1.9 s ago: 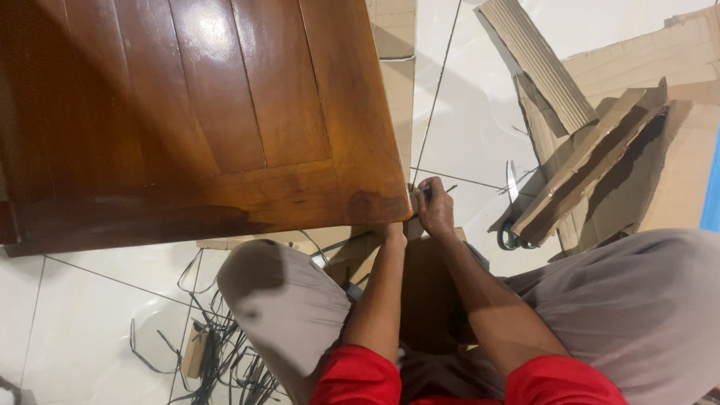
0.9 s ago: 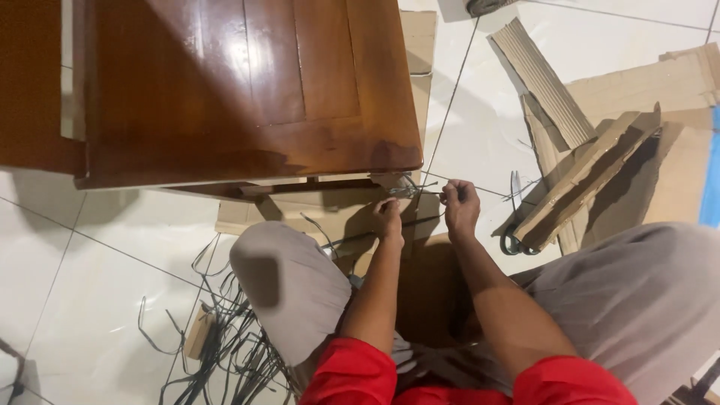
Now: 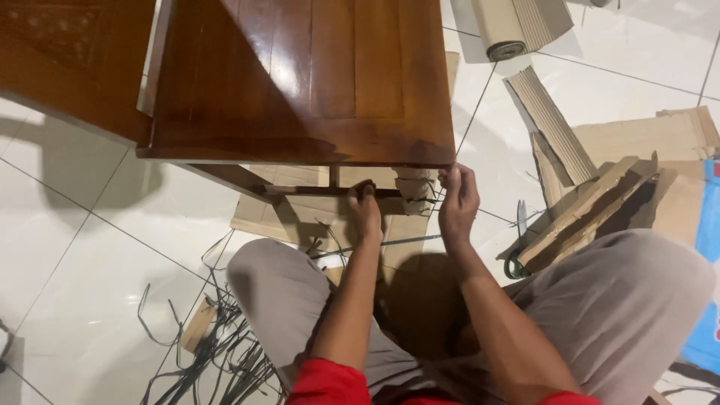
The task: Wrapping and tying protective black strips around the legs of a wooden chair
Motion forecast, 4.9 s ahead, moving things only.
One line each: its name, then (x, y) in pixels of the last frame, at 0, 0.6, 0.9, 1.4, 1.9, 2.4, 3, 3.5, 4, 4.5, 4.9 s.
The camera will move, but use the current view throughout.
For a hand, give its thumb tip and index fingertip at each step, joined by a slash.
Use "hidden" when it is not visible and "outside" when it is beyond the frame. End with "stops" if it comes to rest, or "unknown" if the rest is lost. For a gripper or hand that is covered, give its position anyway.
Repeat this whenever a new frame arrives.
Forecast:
wooden chair: (287, 96) (297, 86) (302, 81) (305, 62) (299, 65) (305, 67) (305, 77) (300, 59) stops
left hand: (367, 185)/(358, 187) (340, 155)/(341, 153) (361, 178)/(356, 162) (298, 172)/(292, 178) (259, 154)/(242, 142) (281, 163)/(261, 150) (293, 180)/(273, 172) (380, 190)/(349, 189) (441, 210)/(436, 202) (435, 220)/(434, 214) (438, 223)/(437, 217)
right hand: (455, 169)/(444, 166) (402, 178)/(434, 154) (410, 160)/(458, 129) (428, 111)/(457, 86) (424, 114)/(451, 92) (442, 100)/(468, 74) (456, 104)/(483, 81) (461, 135)/(480, 117) (549, 173)/(561, 180) (556, 195)/(563, 186) (552, 187)/(561, 190)

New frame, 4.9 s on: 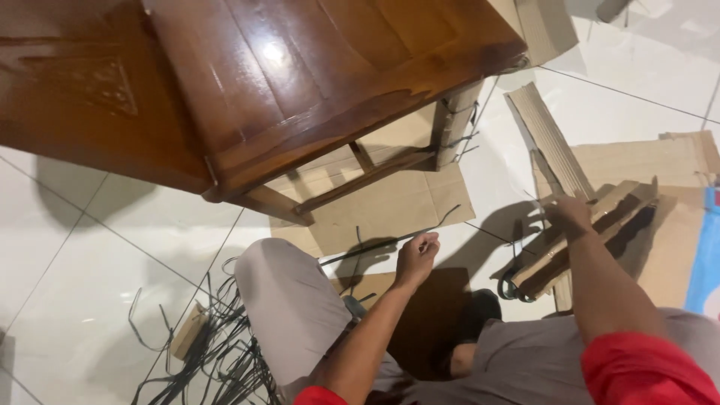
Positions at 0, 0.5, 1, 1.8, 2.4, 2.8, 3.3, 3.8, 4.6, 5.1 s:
corrugated cardboard strip: (551, 142) (554, 142) (504, 170) (471, 247) (394, 190) (384, 179) (381, 177) (381, 182) stops
left hand: (438, 243)/(438, 236) (434, 247)/(435, 242) (451, 237)/(452, 227) (463, 232)/(457, 193) (400, 192)/(397, 164) (389, 176)/(388, 156) (387, 175)/(392, 154) (401, 197)/(397, 158) (369, 194)/(366, 176) (374, 195)/(372, 189)
right hand: (551, 208)/(561, 210) (554, 206)/(555, 216) (519, 178)/(522, 163) (517, 216)/(513, 203) (475, 186)/(490, 177) (443, 202)/(453, 194) (431, 184)/(435, 172) (434, 174)/(425, 160) (423, 176)/(420, 158) (433, 164)/(448, 172)

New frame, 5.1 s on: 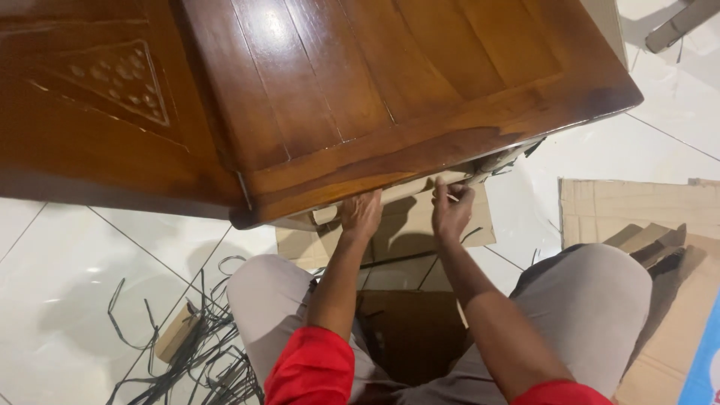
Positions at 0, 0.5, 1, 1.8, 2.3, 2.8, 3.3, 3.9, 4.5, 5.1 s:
corrugated cardboard strip: (391, 195) (396, 194) (390, 195) (366, 207) (378, 206) (384, 211) (373, 195) stops
long black plastic strip: (411, 256) (411, 256) (411, 256) (411, 256) (411, 256) (438, 291) (473, 267) (470, 250) (430, 233) (314, 260)
thin black tie strip: hidden hidden hidden hidden hidden hidden hidden hidden (495, 244) (391, 252)
left hand: (376, 203)/(374, 197) (389, 202)/(378, 193) (385, 187)/(374, 193) (401, 207)/(400, 189) (416, 207)/(411, 194) (440, 209)/(439, 186) (447, 241)/(455, 230) (436, 230)/(439, 232) (393, 234)/(401, 229) (288, 251)/(287, 253)
right hand: (441, 180)/(454, 189) (441, 176)/(445, 184) (433, 179)/(439, 187) (413, 196)/(422, 202) (464, 227)/(464, 231) (449, 278)/(450, 269) (471, 244)/(469, 235) (542, 232)/(554, 229) (467, 238)/(469, 234) (366, 255)/(363, 250)

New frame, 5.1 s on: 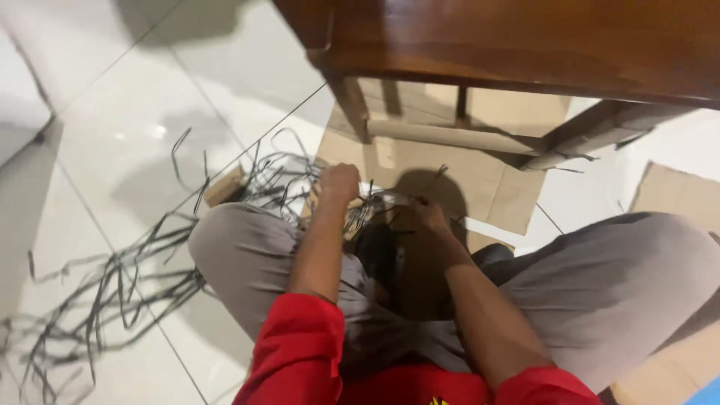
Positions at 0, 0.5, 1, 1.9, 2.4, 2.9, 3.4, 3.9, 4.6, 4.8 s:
corrugated cardboard strip: (452, 137) (452, 137) (452, 137) (452, 137) (452, 137) (452, 137) (444, 151) (431, 167) (439, 170) (439, 170)
long black plastic strip: (377, 194) (311, 172) (338, 166) (346, 166) (346, 166) (346, 166) hidden hidden hidden hidden
thin black tie strip: (444, 216) (423, 196) (413, 200) (379, 165) (381, 165) (466, 181) (509, 194) (498, 192) (497, 182) (494, 181)
left hand: (350, 183)/(348, 186) (292, 194)/(288, 183) (310, 196)/(305, 184) (366, 181)/(373, 187) (377, 175)/(383, 174) (449, 196)/(450, 192) (493, 175)/(504, 143) (472, 172)/(484, 157) (483, 180)/(482, 175) (486, 183)/(483, 178)
right hand: (419, 212)/(417, 207) (376, 199)/(380, 197) (374, 210)/(371, 206) (395, 143)/(403, 143) (394, 159)/(393, 170) (475, 170)/(477, 174) (507, 194)/(502, 203) (493, 194)/(491, 201) (505, 175)/(502, 178) (496, 174)/(496, 183)

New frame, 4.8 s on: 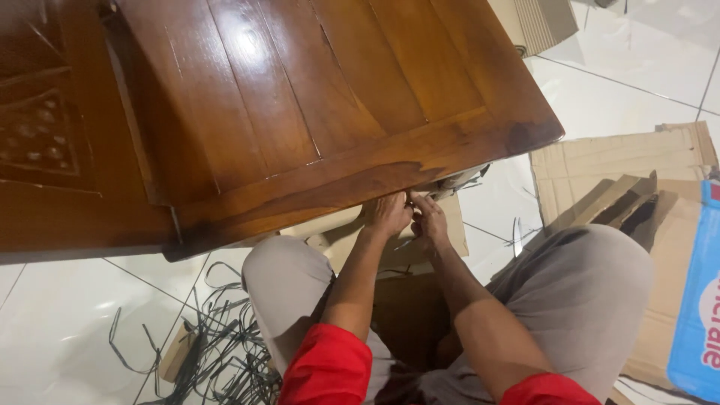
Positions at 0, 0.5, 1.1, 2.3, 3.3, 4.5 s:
left hand: (406, 205)/(402, 200) (405, 192)/(405, 191) (410, 187)/(410, 187) (426, 189)/(411, 186) (420, 195)/(426, 189) (417, 200)/(417, 197)
right hand: (411, 194)/(415, 201) (410, 194)/(418, 201) (407, 195)/(414, 201) (421, 202)/(423, 201) (424, 204)/(422, 204) (429, 195)/(438, 192)

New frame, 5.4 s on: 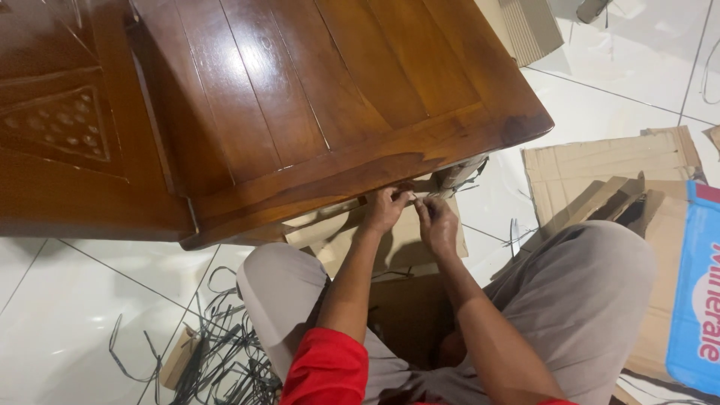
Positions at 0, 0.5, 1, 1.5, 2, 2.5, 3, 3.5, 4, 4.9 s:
left hand: (404, 196)/(406, 199) (416, 199)/(413, 194) (402, 192)/(396, 179) (399, 190)/(397, 189) (395, 195)/(393, 202) (398, 190)/(396, 204) (400, 188)/(395, 190) (391, 191)/(389, 179) (395, 195)/(392, 188) (402, 194)/(394, 185)

